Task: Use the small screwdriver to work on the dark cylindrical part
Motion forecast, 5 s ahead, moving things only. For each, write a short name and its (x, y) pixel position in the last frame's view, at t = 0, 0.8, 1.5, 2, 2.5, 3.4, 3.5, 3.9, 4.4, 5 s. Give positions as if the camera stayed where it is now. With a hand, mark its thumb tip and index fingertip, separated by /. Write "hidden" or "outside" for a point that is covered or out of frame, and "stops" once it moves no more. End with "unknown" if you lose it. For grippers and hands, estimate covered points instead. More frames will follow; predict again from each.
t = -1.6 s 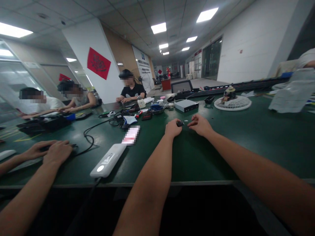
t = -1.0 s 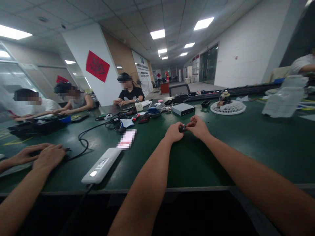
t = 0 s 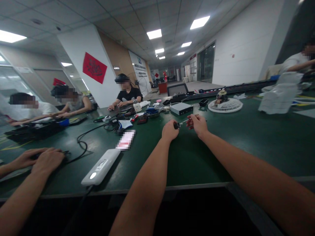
right hand: (191, 114)/(188, 117) (189, 117)/(187, 120) (183, 128)/(184, 126) (187, 130)/(185, 127) (184, 128)/(186, 124) (183, 125)/(185, 126) (184, 120)/(183, 124) stops

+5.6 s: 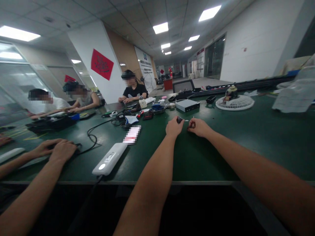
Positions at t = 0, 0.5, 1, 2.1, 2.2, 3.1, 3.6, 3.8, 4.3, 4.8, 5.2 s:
dark cylindrical part: (179, 121) (183, 124) (186, 125) (181, 123) (181, 123) (183, 124) (182, 124) (183, 123) (185, 125) (185, 125) (182, 123)
left hand: (184, 121)/(179, 119) (184, 128)/(184, 126) (186, 129)/(187, 127) (184, 126)/(183, 122) (184, 126)/(182, 122) (186, 128)/(184, 124) (185, 127)/(183, 123) (186, 127)/(184, 123) (189, 129)/(188, 123) (189, 130)/(190, 123) (185, 127)/(184, 122)
right hand: (189, 131)/(190, 128) (188, 124)/(192, 120) (190, 125)/(193, 121) (194, 111)/(190, 117) (196, 110)/(192, 118) (191, 116)/(189, 122) (189, 130)/(190, 128) (192, 127)/(191, 125) (190, 125)/(193, 121) (190, 126)/(195, 122) (193, 113)/(191, 117)

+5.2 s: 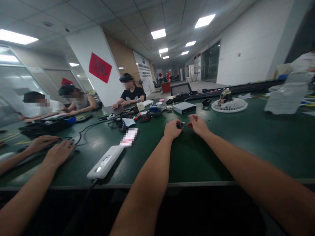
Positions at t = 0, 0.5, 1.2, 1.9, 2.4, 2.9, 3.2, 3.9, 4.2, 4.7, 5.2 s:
right hand: (189, 116)/(188, 119) (188, 120)/(186, 124) (187, 122)/(189, 124) (187, 127)/(191, 124) (188, 127)/(192, 123) (187, 128)/(192, 125) (186, 127)/(192, 125) (191, 112)/(187, 122) (188, 115)/(186, 124) (191, 113)/(188, 121) (188, 131)/(188, 126)

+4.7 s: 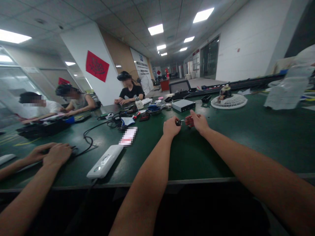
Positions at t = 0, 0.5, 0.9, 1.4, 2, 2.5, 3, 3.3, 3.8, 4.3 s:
left hand: (180, 125)/(179, 122) (180, 126)/(179, 122) (185, 128)/(184, 122) (185, 129)/(185, 123) (179, 126)/(178, 122) (182, 126)/(181, 121) stops
right hand: (190, 110)/(187, 118) (187, 128)/(188, 124) (187, 124)/(190, 119) (187, 125)/(191, 122) (190, 109)/(186, 119) (187, 111)/(185, 120) (188, 111)/(185, 119) (188, 113)/(185, 121) (188, 114)/(186, 121) (192, 110)/(188, 119)

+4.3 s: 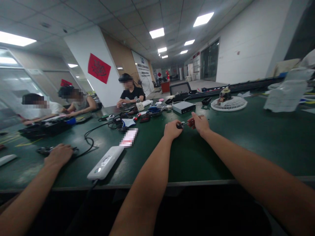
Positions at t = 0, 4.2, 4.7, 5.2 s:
right hand: (192, 112)/(189, 121) (183, 127)/(185, 125) (185, 130)/(186, 126) (184, 126)/(187, 123)

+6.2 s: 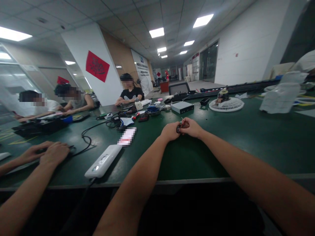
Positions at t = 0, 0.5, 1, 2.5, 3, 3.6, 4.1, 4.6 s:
dark cylindrical part: (179, 128) (177, 127) (178, 127) (175, 125) (176, 126) (174, 124) (174, 125) (176, 126)
left hand: (181, 132)/(181, 128) (180, 131)/(179, 127) (181, 132)/(179, 127) (178, 130)/(177, 125) (178, 129)/(178, 125) (178, 126)/(175, 123) (174, 129)/(174, 123) (175, 130)/(176, 124)
right hand: (178, 131)/(182, 124) (180, 128)/(184, 124) (182, 127)/(184, 124) (185, 114)/(183, 125) (185, 114)/(184, 124) (185, 117)/(184, 121) (182, 130)/(184, 126) (182, 127)/(183, 123)

